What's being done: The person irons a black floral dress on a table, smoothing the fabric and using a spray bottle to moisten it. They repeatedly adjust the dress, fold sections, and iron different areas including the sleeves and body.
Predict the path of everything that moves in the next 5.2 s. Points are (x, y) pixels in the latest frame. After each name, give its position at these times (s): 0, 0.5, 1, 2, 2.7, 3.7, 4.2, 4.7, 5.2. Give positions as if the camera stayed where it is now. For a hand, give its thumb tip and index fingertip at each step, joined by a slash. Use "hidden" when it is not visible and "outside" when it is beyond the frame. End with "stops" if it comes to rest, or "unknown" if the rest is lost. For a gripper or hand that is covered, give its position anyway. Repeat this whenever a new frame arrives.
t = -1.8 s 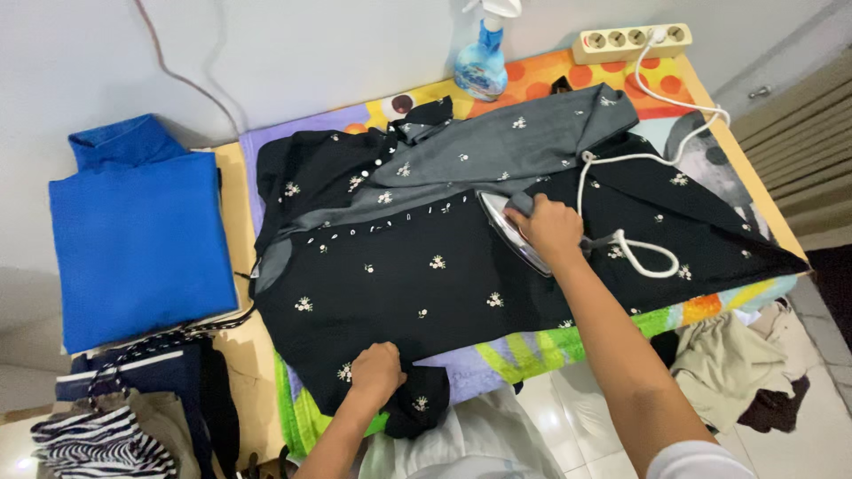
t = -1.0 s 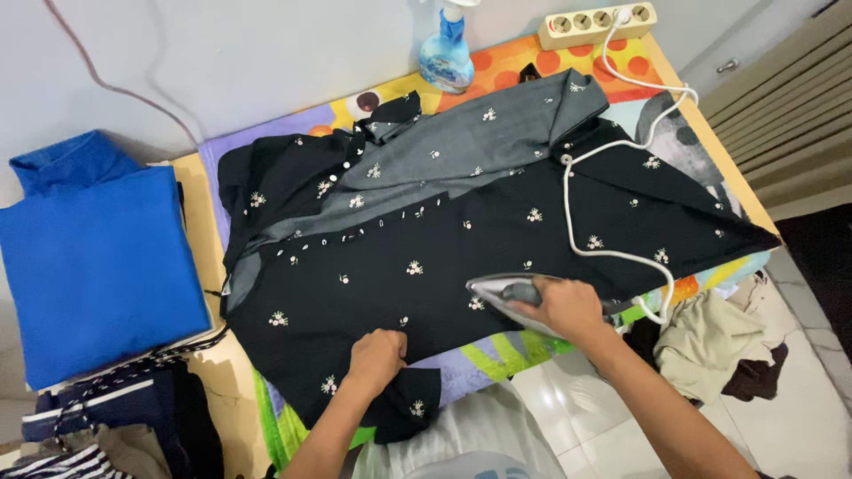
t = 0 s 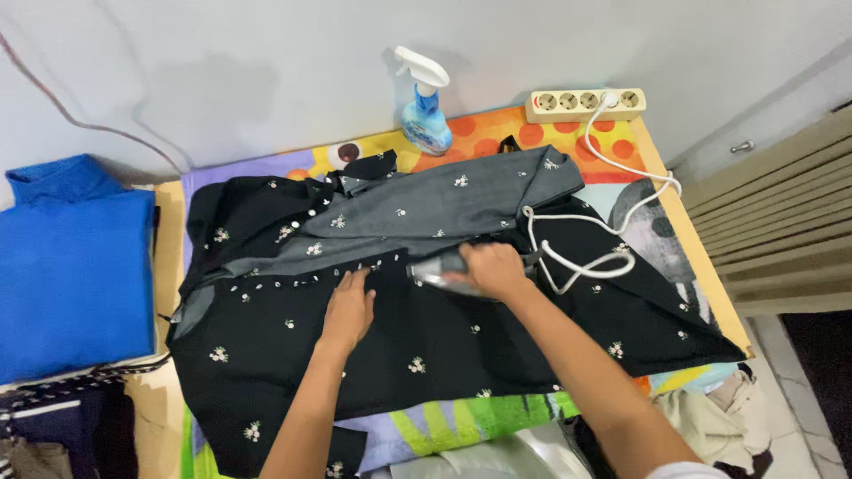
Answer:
gray clothes iron: (455, 273) (511, 279) (527, 302) (607, 235) (637, 216) (646, 290) (690, 307) (703, 338) (657, 366)
left hand: (372, 292)/(366, 268) (389, 281)/(371, 255) (396, 282)/(377, 253) (404, 281)/(376, 254) (471, 260)/(449, 228) (468, 256)/(446, 230) (473, 258)/(451, 230) (522, 400)/(531, 386) (483, 406)/(495, 398)
right hand: (442, 277)/(467, 255) (508, 287)/(534, 273) (520, 297)/(551, 290) (599, 233)/(623, 221) (621, 201)/(653, 206) (642, 276)/(659, 279) (681, 291)/(713, 303) (697, 351)/(725, 341) (653, 386)/(671, 364)

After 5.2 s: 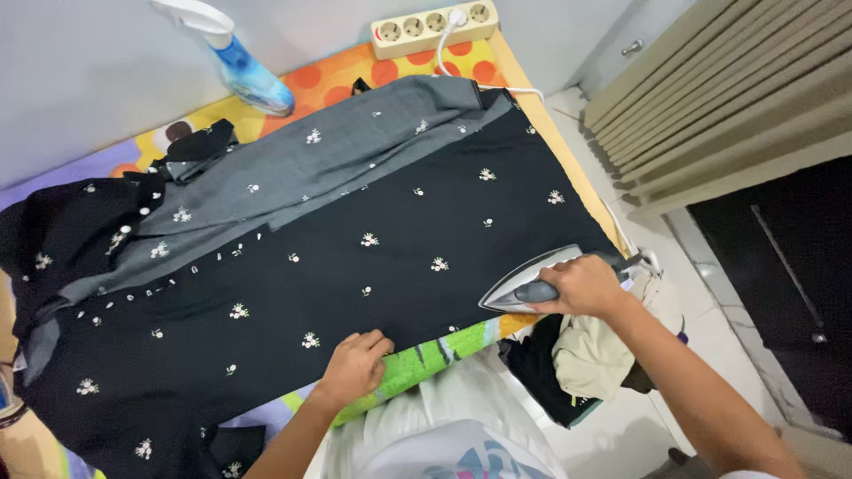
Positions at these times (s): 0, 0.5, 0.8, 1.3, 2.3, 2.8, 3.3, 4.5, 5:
gray clothes iron: (535, 286) (470, 315) (443, 304) (437, 316) (436, 214) (465, 162) (526, 141) (343, 25) (353, 33)
black floral dress: (293, 253) (293, 253) (293, 253) (293, 253) (293, 253) (293, 253) (293, 253) (294, 231) (295, 234)
left hand: (380, 362)/(389, 352) (372, 374)/(378, 363) (371, 372)/(377, 364) (368, 370)/(364, 368) (366, 358)/(380, 330) (300, 243)/(253, 222) (316, 233)/(273, 213) (313, 201)/(321, 193) (311, 204)/(319, 194)
right hand: (532, 306)/(548, 281) (476, 332)/(496, 304) (447, 303)/(475, 288) (431, 318)/(468, 300) (437, 209)/(466, 203) (459, 155)/(494, 154) (525, 141)/(557, 146) (367, 44)/(371, 28) (379, 58)/(381, 41)

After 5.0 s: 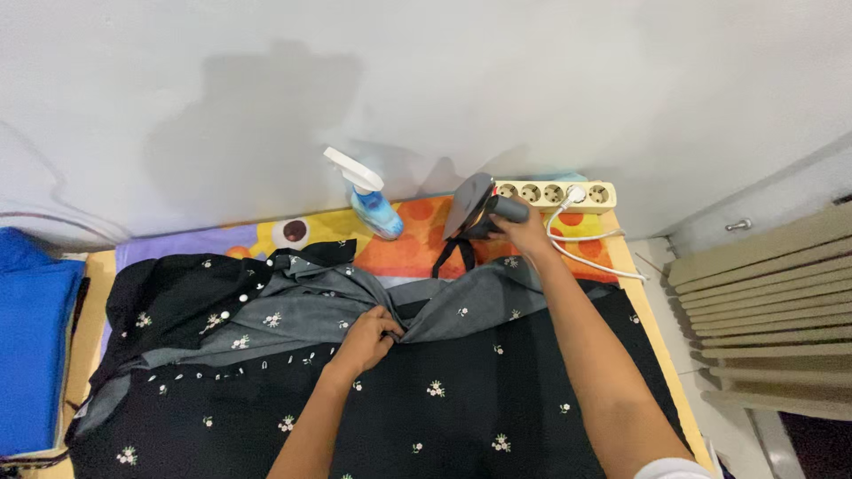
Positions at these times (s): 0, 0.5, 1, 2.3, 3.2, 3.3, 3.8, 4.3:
black floral dress: (366, 369) (370, 369) (368, 365) (355, 392) (360, 347) (360, 344) (371, 324) (352, 334)
left hand: (391, 340)/(401, 332) (391, 341)/(406, 325) (326, 374)/(324, 343) outside (120, 397)/(120, 404) (129, 399)/(128, 401) outside (143, 436)/(140, 412)
right hand: (492, 216)/(497, 200) (490, 222)/(496, 205) (458, 356)/(461, 356) (661, 444)/(657, 435) (589, 286)/(597, 274) (585, 292)/(596, 267) (450, 387)/(447, 373) outside

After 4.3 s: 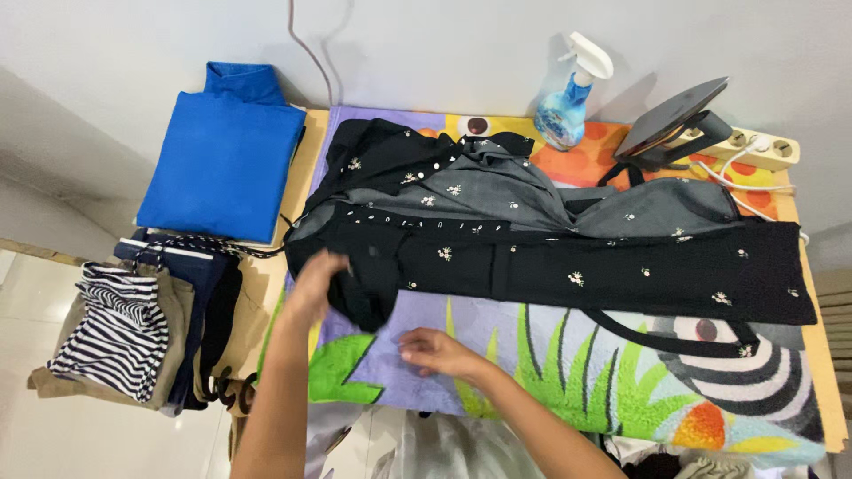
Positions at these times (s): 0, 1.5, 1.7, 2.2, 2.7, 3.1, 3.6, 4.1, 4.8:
black floral dress: (506, 233) (504, 237) (504, 237) (499, 237) (493, 235) (489, 237) (498, 243) (499, 250) (497, 258)
left hand: (342, 259)/(335, 246) (489, 286)/(495, 249) (496, 282)/(494, 249) (491, 275)/(488, 252) (489, 270)/(484, 251) (487, 264)/(482, 250) (485, 248)/(478, 233) (324, 309)/(297, 306) (263, 288)/(262, 280)
right hand: (404, 355)/(399, 342) (504, 298)/(518, 300) (515, 305)/(537, 297) (529, 336)/(538, 312) (599, 422)/(603, 412) outside (678, 327)/(667, 335) (734, 355)/(726, 354) (832, 345)/(829, 338)

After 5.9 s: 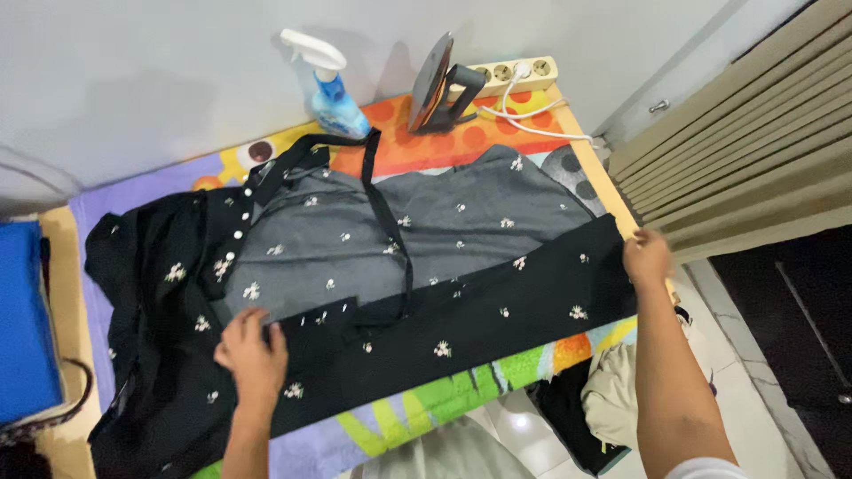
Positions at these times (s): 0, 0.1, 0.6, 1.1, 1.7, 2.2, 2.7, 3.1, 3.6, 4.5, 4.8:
black floral dress: (362, 286) (361, 285) (362, 288) (357, 285) (384, 270) (363, 277) (358, 277) (353, 282) (357, 280) (368, 275) (368, 275)
left hand: (278, 328)/(267, 311) (301, 311)/(295, 294) (307, 310)/(301, 302) (354, 325)/(338, 313) (127, 414)/(90, 421) (110, 423)/(101, 432) (107, 398)/(107, 395) (119, 468)/(104, 472) (114, 444)/(103, 445) (221, 369)/(193, 343) (272, 388)/(263, 353)
right hand: (631, 233)/(636, 226) (614, 211)/(618, 209) (587, 189)/(600, 188) (586, 235)/(582, 228) (324, 339)/(321, 333) (279, 362)/(278, 357) (241, 354)/(250, 349) (262, 425)/(267, 403) (313, 386)/(312, 380) (431, 321)/(440, 300) (451, 323)/(477, 294)

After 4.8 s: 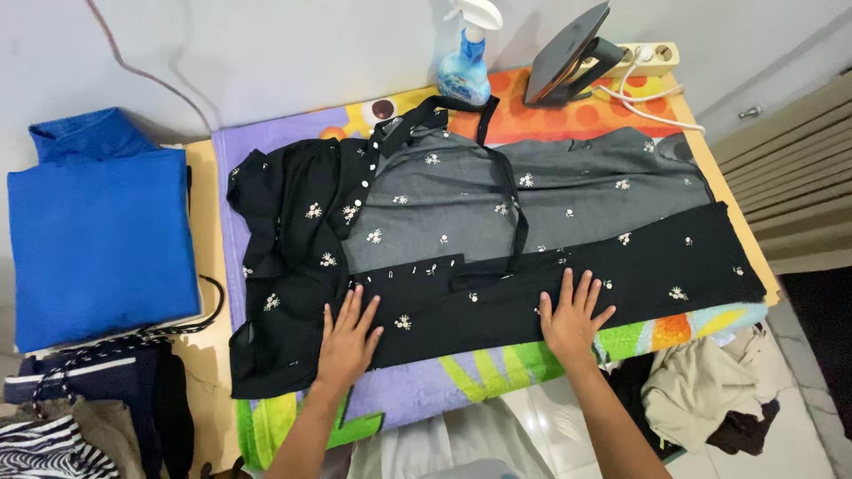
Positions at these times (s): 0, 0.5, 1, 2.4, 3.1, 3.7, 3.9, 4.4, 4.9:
blue spray bottle: (466, 69) (466, 69) (443, 65) (767, 468) (608, 176) (458, 75) (437, 75) stops
left hand: (380, 329)/(375, 296) (388, 288)/(385, 258) (314, 331)/(296, 311) (451, 269)/(444, 245) (446, 241)/(434, 213) (403, 171)/(391, 140) (401, 144)/(370, 102) (399, 182)/(399, 168) (425, 219)/(425, 197)
right hand: (544, 296)/(572, 272) (484, 135)/(498, 118) (431, 45)/(447, 29) (776, 386)/(773, 385) (610, 157)/(615, 124) (465, 69)/(454, 45) (445, 63)/(436, 38) (460, 59)/(482, 13) (606, 94)/(635, 59)

